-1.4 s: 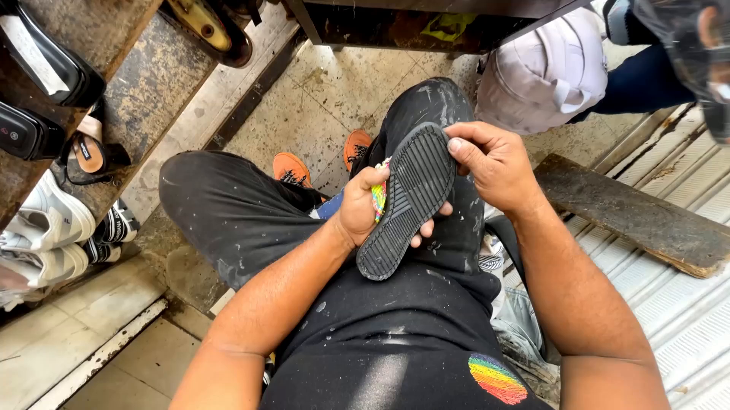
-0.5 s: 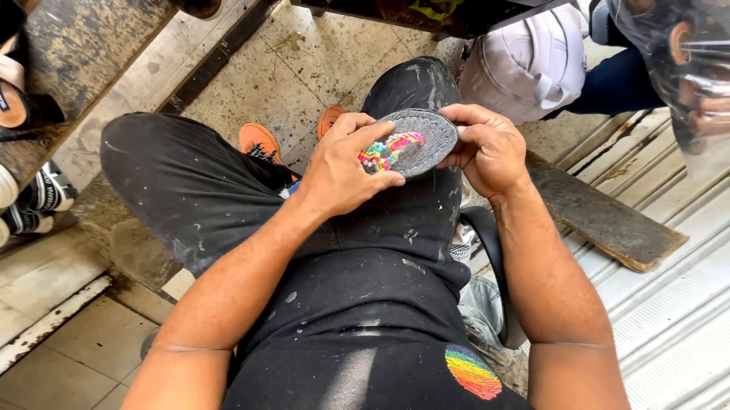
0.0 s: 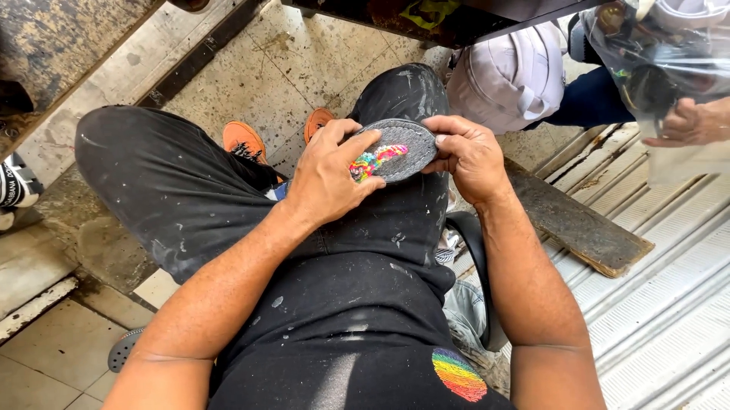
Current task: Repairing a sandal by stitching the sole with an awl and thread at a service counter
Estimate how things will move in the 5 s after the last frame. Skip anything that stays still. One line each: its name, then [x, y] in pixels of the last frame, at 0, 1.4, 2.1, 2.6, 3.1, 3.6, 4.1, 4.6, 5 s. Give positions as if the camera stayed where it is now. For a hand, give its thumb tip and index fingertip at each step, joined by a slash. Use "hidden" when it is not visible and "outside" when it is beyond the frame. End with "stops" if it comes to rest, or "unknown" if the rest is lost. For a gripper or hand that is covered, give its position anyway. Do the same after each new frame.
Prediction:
small gray sandal with multicolored straps: [388, 153] [235, 250] [202, 204] [247, 197] [248, 225] [275, 201] [341, 220] [321, 211] [326, 218]
orange-handled awl: hidden hidden [498, 43] [492, 36] [542, 58] [389, 258] [421, 251] stops
worn wooden tool drawer: hidden outside [410, 9] [410, 9] [410, 9] [410, 9] [410, 9] [403, 5] outside
left hand: [384, 180]/[376, 131] [272, 276]/[214, 230] [240, 245]/[188, 193] [274, 239]/[236, 180] [276, 258]/[237, 204] [293, 236]/[262, 177] [340, 251]/[330, 197] [324, 246]/[306, 194] [326, 251]/[312, 200]
right hand: [440, 141]/[427, 125] [459, 41]/[470, 29] [443, 117]/[440, 112] [507, 67]/[508, 33] [554, 87]/[560, 78] [408, 291]/[408, 281] [443, 120]/[472, 41] [439, 92]/[476, 1] [461, 55]/[495, 1]

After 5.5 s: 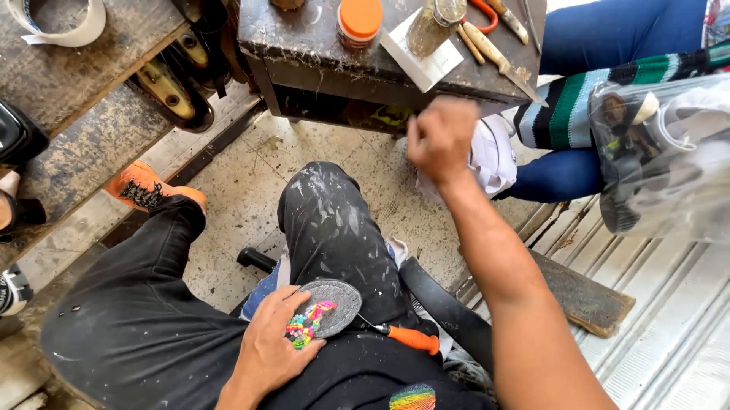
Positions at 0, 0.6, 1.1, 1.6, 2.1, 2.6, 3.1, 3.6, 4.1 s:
small gray sandal with multicolored straps: [319, 312] [333, 285] [332, 281] [334, 281] [319, 325] [281, 393] outside stops
lime green plastic bag: [388, 116] hidden hidden [396, 169] [477, 245] [220, 372] outside outside outside
left hand: [319, 343]/[305, 296] [344, 287]/[322, 269] [323, 272]/[320, 266] [336, 307]/[315, 263] [317, 365]/[304, 318] outside outside outside outside
right hand: [418, 119]/[424, 131] [389, 117]/[407, 98] [380, 114]/[400, 103] [416, 157]/[417, 154] [532, 235]/[526, 207] [249, 316]/[239, 285] [305, 349]/[311, 324] [266, 399]/[280, 408] outside

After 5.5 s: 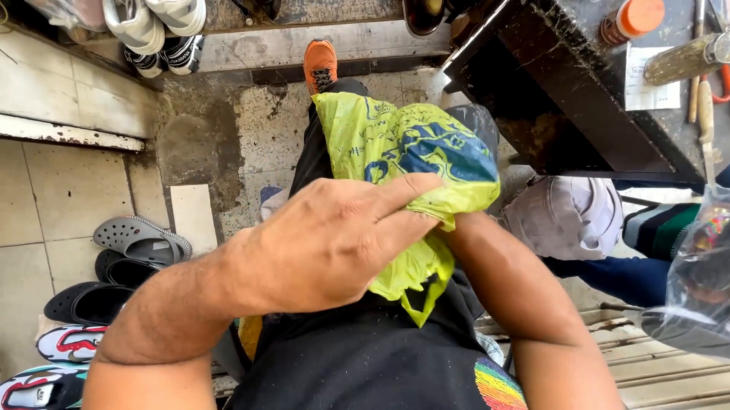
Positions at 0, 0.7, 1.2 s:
lime green plastic bag: [411, 171] [409, 165] [247, 141]
left hand: [397, 231]/[425, 216] [326, 160]/[359, 127] [56, 85]/outside
right hand: [399, 197]/[403, 193] [412, 191]/[401, 156] [614, 148]/[598, 42]

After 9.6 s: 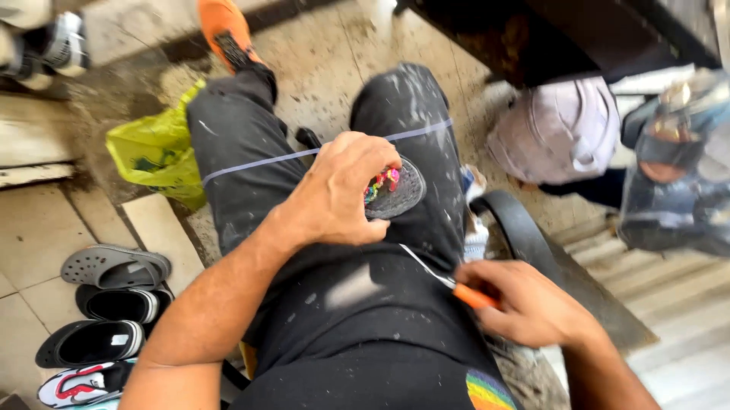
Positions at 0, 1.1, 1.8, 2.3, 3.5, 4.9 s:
small gray sandal with multicolored straps: [390, 189] [318, 199] [370, 246] [319, 144] [281, 159] [342, 259]
orange-handled awl: [463, 292] [414, 244] [461, 275] [437, 219] [316, 163] hidden
left hand: [379, 224]/[397, 164] [343, 245]/[343, 185] [372, 246]/[398, 225] [323, 138]/[317, 112] [271, 155]/[258, 122] [360, 295]/[362, 258]
right hand: [481, 306]/[455, 284] [422, 253]/[402, 233] [459, 282]/[443, 264] [439, 231]/[428, 206] [318, 171]/[301, 148] [394, 279]/[383, 274]

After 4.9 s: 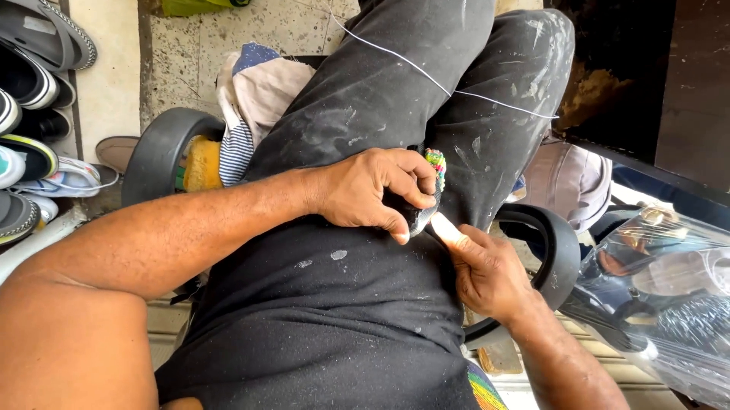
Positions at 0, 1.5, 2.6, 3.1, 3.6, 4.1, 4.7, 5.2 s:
small gray sandal with multicolored straps: [420, 196] [421, 215] [421, 215] [421, 215] [421, 215] [415, 203] [417, 194] [389, 168]
orange-handled awl: hidden hidden [458, 260] [458, 260] [439, 236] [444, 241] [449, 247] [477, 296]
length of white thread: [439, 85] [431, 67] [389, 134] [425, 122] [288, 107] [300, 126] [428, 212] [487, 200]
left hand: [410, 243]/[435, 207] [393, 71]/[390, 88] [187, 126]/[149, 0] [399, 155]/[402, 154] [411, 183]/[408, 183] [399, 207]/[418, 201] [403, 198]/[406, 179] [367, 172]/[367, 135]
right hand: [449, 246]/[434, 234] [459, 241]/[455, 229] [502, 255]/[490, 242] [458, 183]/[450, 185] [445, 216]/[451, 209] [424, 204]/[428, 208] [427, 277]/[451, 268] [536, 285]/[565, 272]

